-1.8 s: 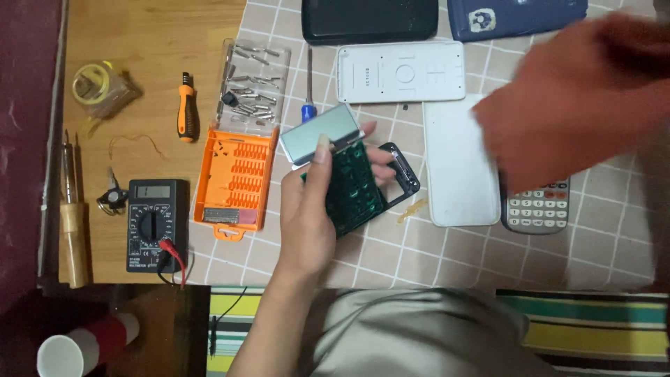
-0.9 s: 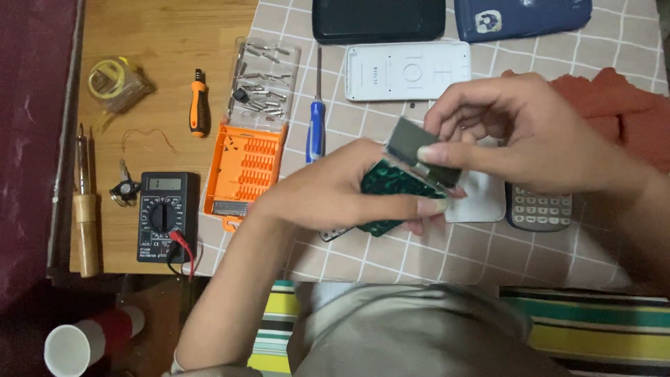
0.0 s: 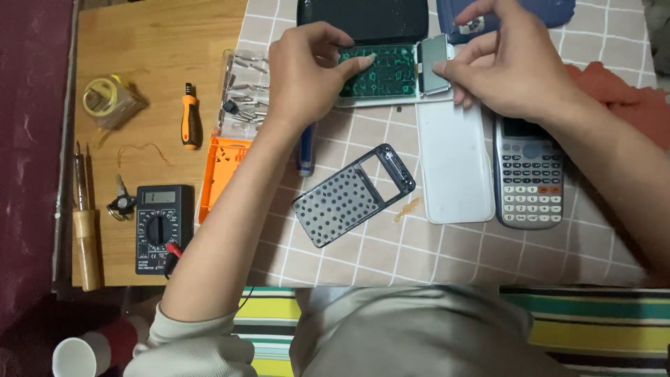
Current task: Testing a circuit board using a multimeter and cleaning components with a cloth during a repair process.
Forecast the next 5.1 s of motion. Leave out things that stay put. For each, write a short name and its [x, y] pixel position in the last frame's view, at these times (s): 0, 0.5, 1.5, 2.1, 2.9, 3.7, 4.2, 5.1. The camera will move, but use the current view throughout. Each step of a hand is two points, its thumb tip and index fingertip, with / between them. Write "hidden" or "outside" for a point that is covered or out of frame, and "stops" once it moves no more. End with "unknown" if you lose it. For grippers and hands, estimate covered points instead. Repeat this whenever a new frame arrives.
rust-orange cloth: [620, 96] [620, 96] [620, 96] [620, 96] [620, 96] [631, 134] [636, 88] hidden
green circuit board with LCD: [393, 69] [390, 76] [381, 83] stops
grey dotted rubber keypad membrane: [336, 205] [336, 205] [336, 205] [358, 207] [353, 212] [299, 191] [315, 107] hidden
left hand: [372, 57]/[352, 49] [380, 78]/[343, 61] [361, 185]/[349, 172] [365, 182]/[369, 166] [367, 183]/[367, 176] [319, 156]/[307, 146] [332, 20]/outside outside
right hand: [437, 67]/[457, 26] [432, 71]/[451, 60] [504, 84]/[513, 83] [505, 87]/[512, 82] [506, 87]/[514, 84] [512, 82]/[516, 79] outside [407, 60]/[423, 27]

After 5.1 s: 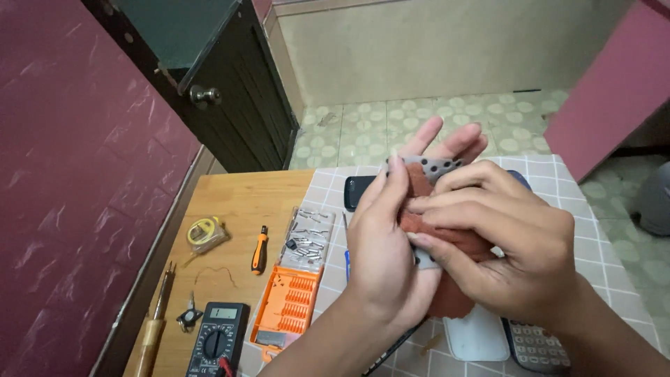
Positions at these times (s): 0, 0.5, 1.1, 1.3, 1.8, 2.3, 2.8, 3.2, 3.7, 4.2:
rust-orange cloth: [445, 251] [445, 265] [532, 172] [480, 174] [441, 214] [469, 259] [459, 225] [422, 199] [394, 236] [409, 239]
grey dotted rubber keypad membrane: [429, 178] [418, 182] [432, 207] [433, 232] [397, 187] [410, 182] [402, 158] [368, 186] [340, 194] [368, 206]
left hand: [396, 153]/[440, 121] [379, 147]/[426, 117] [393, 143]/[445, 100] [407, 155]/[452, 103] [349, 137]/[390, 91] [371, 134]/[393, 152] [379, 136]/[390, 135] [374, 132]/[390, 172] [317, 120]/[331, 166] [349, 126]/[372, 175]
right hand: [410, 232]/[416, 221] [434, 276]/[425, 243] [598, 169]/[599, 173] [428, 204]/[436, 198] [413, 261]/[410, 252] [496, 163]/[500, 166] [474, 172]/[476, 149] [407, 228]/[397, 212] [409, 253]/[398, 257] [431, 235]/[412, 207]

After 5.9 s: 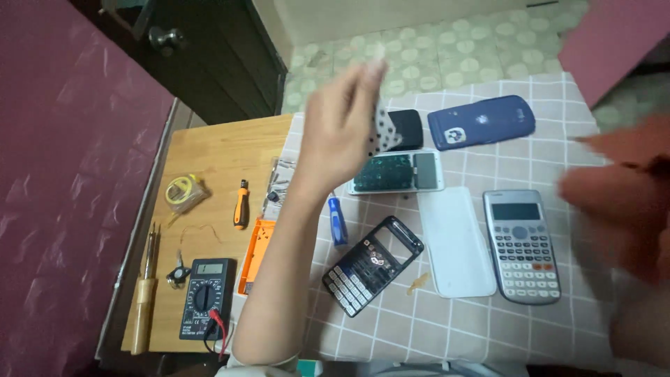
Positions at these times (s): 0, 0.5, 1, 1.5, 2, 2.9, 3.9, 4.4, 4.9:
rust-orange cloth: [626, 188] [570, 180] [531, 174] [502, 170] [505, 181] [479, 161] stops
grey dotted rubber keypad membrane: [383, 131] [382, 149] [381, 159] stops
black calculator front frame: [373, 265] [373, 265] [373, 265] [381, 259] [375, 259] [492, 198] [495, 206] [503, 201] [502, 197]
left hand: [378, 64]/[368, 113] [416, 145]/[391, 149] [400, 198]/[382, 182] [398, 282]/[361, 234] [392, 277]/[347, 237] [475, 261]/[420, 184] [467, 253]/[436, 210] [466, 259]/[429, 205] [466, 260]/[427, 203]

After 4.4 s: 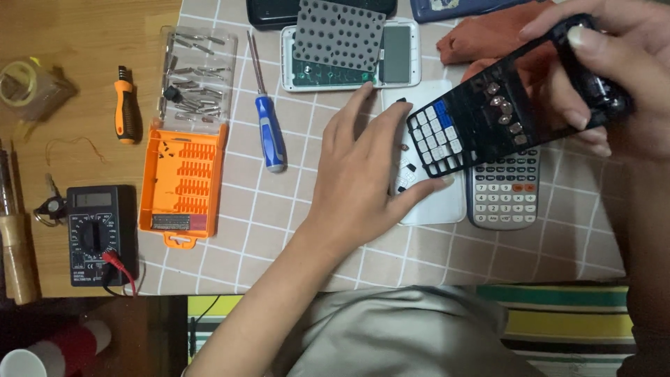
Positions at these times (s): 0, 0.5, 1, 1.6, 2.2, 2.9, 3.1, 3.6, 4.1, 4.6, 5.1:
black calculator front frame: [510, 103] [510, 97] [515, 99] [510, 97] [518, 92] [511, 97] [519, 90] [527, 94] [524, 92] [520, 91] [508, 95]
left hand: [447, 184]/[406, 108] [446, 185]/[403, 105] [442, 177]/[411, 106] [441, 174]/[411, 106] [439, 172]/[409, 105] [439, 171]/[407, 106] [440, 169]/[407, 104] [440, 167]/[409, 103] [438, 168]/[408, 104] stops
right hand: [573, 37]/[523, 33] [579, 35]/[529, 27] [584, 32]/[533, 27] [573, 32]/[528, 24] [580, 41]/[535, 22] [587, 49]/[550, 24] [597, 45]/[557, 21] [601, 57]/[562, 30] [604, 53]/[564, 30] [603, 57]/[560, 35] [574, 90]/[548, 60]

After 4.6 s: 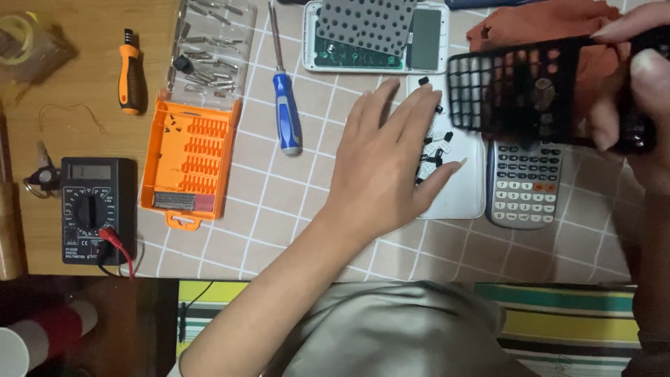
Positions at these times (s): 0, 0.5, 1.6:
right hand: [649, 59]/[599, 34] [616, 91]/[586, 59] [601, 114]/[580, 89]

